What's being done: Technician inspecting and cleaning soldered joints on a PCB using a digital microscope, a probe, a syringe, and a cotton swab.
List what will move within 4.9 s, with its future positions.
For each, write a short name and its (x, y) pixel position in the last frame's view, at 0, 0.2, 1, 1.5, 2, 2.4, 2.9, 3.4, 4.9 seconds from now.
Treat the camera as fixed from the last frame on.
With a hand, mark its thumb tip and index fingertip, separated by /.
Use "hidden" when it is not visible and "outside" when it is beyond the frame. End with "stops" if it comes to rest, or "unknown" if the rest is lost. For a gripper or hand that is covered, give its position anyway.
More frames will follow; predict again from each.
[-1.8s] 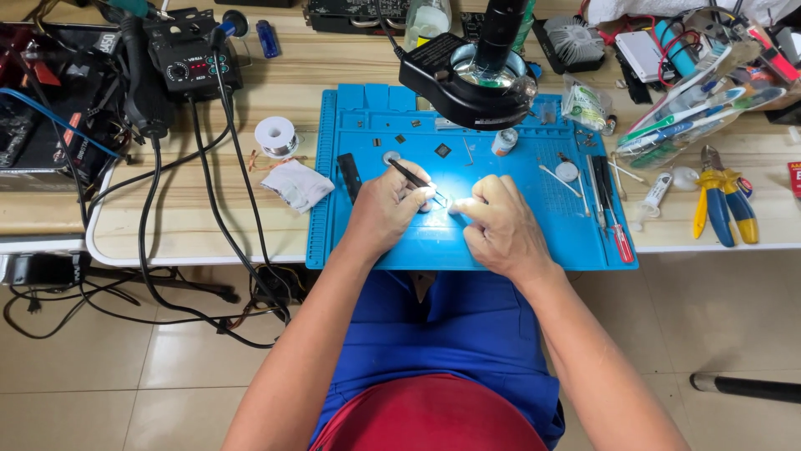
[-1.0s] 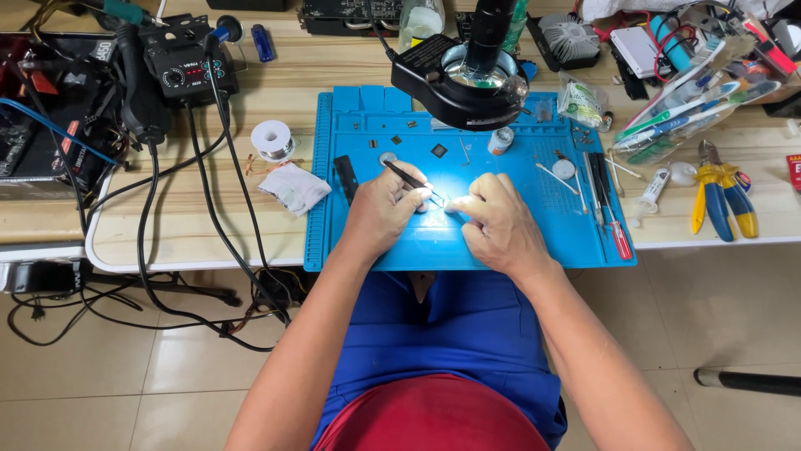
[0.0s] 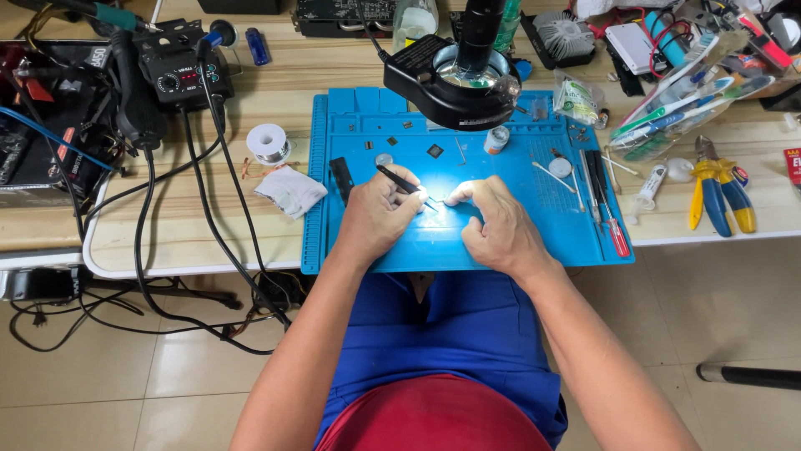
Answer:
left hand: (418, 197)/(419, 182) (420, 199)/(421, 186) (420, 193)/(423, 177) (419, 190)/(420, 178) (420, 191)/(421, 177) (418, 188)/(419, 177) (418, 188)/(419, 178) (418, 188)/(419, 178) (406, 178)/(406, 157)
right hand: (475, 222)/(453, 199) (477, 223)/(454, 196) (474, 220)/(456, 202) (473, 222)/(451, 204) (473, 221)/(449, 198) (473, 223)/(449, 204) (477, 224)/(450, 208) (479, 221)/(449, 208) (510, 173)/(500, 194)

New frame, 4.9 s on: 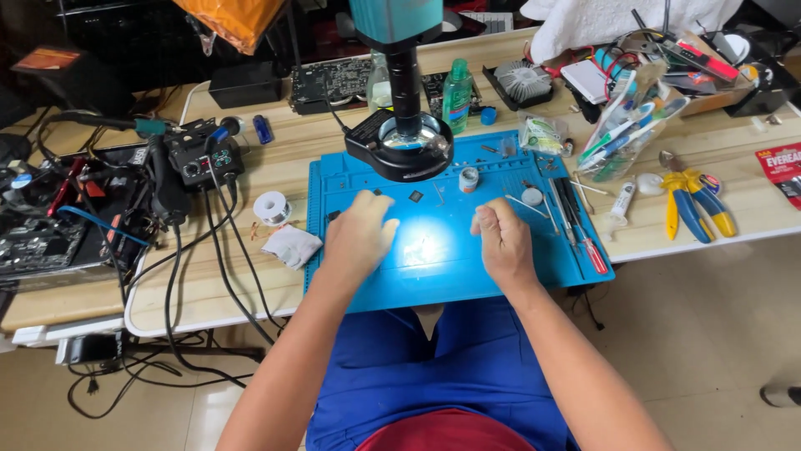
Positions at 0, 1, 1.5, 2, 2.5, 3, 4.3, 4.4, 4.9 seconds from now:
small white wiping cloth: (292, 246) (415, 342) (421, 371) (459, 370) (540, 306) (573, 202) (493, 279) (478, 284) (454, 269)
small black square chip: (416, 195) (416, 195) (416, 195) (416, 195) (416, 195) hidden (450, 240) (450, 252) hidden
left hand: (391, 223)/(390, 205) (400, 376)/(399, 349) (430, 393)/(418, 391) (454, 391)/(447, 389) (429, 339)/(429, 328) (404, 190)/(407, 182) (444, 239)/(446, 248) (446, 257)/(450, 261) (434, 269)/(448, 263)
right hand: (480, 208)/(477, 227) (439, 346)/(426, 334) (420, 362)/(430, 384) (449, 370)/(452, 392) (538, 321)/(549, 321) (502, 248)/(513, 216) (505, 270)/(501, 263) (484, 271)/(480, 263) (438, 269)/(445, 258)

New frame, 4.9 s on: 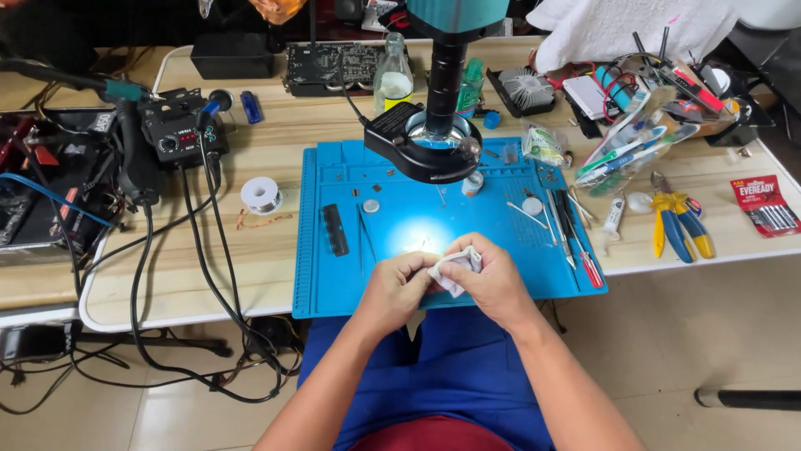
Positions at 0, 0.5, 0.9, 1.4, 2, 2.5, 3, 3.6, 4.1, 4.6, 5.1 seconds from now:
left hand: (436, 268)/(451, 262) (426, 276)/(442, 264) (423, 275)/(437, 270) (424, 272)/(437, 269) (421, 247)/(432, 261) (413, 251)/(426, 256) (425, 266)/(434, 274) (424, 259)/(435, 265) stops
right hand: (439, 268)/(446, 257) (433, 259)/(446, 257) (439, 257)/(446, 258) (438, 252)/(447, 262) (449, 254)/(447, 242) (449, 252)/(450, 244) (433, 253)/(440, 257) (444, 253)/(443, 248) (445, 258)/(446, 239) (444, 255)/(446, 258) (439, 253)/(443, 254)

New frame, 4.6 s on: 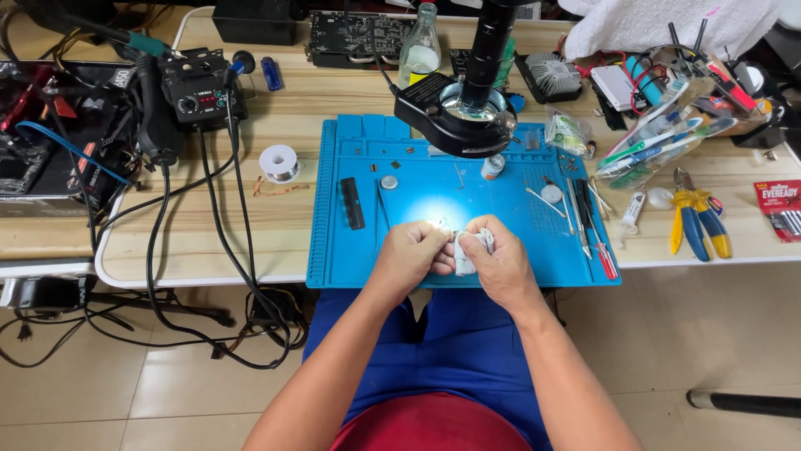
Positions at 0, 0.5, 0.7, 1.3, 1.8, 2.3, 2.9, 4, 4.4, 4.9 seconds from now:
small white wiping cloth: (469, 252) (466, 247) (470, 252) (467, 252) (467, 253) (475, 240) (638, 212) stops
small black square chip: hidden hidden hidden hidden hidden (457, 233) (451, 227) (440, 207) stops
left hand: (448, 232)/(457, 247) (445, 234)/(455, 248) (444, 236)/(460, 246) (441, 240)/(459, 247) (442, 245)/(458, 243) (453, 239)/(455, 245) (447, 229)/(450, 243) (429, 213)/(435, 212) stops
right hand: (463, 237)/(465, 240) (458, 234)/(462, 235) (457, 241)/(461, 235) (456, 237)/(460, 239) (454, 243)/(462, 240) (479, 226)/(470, 224) (646, 213)/(656, 195) (506, 220)/(506, 207) (452, 216)/(451, 212) (450, 222)/(450, 216)

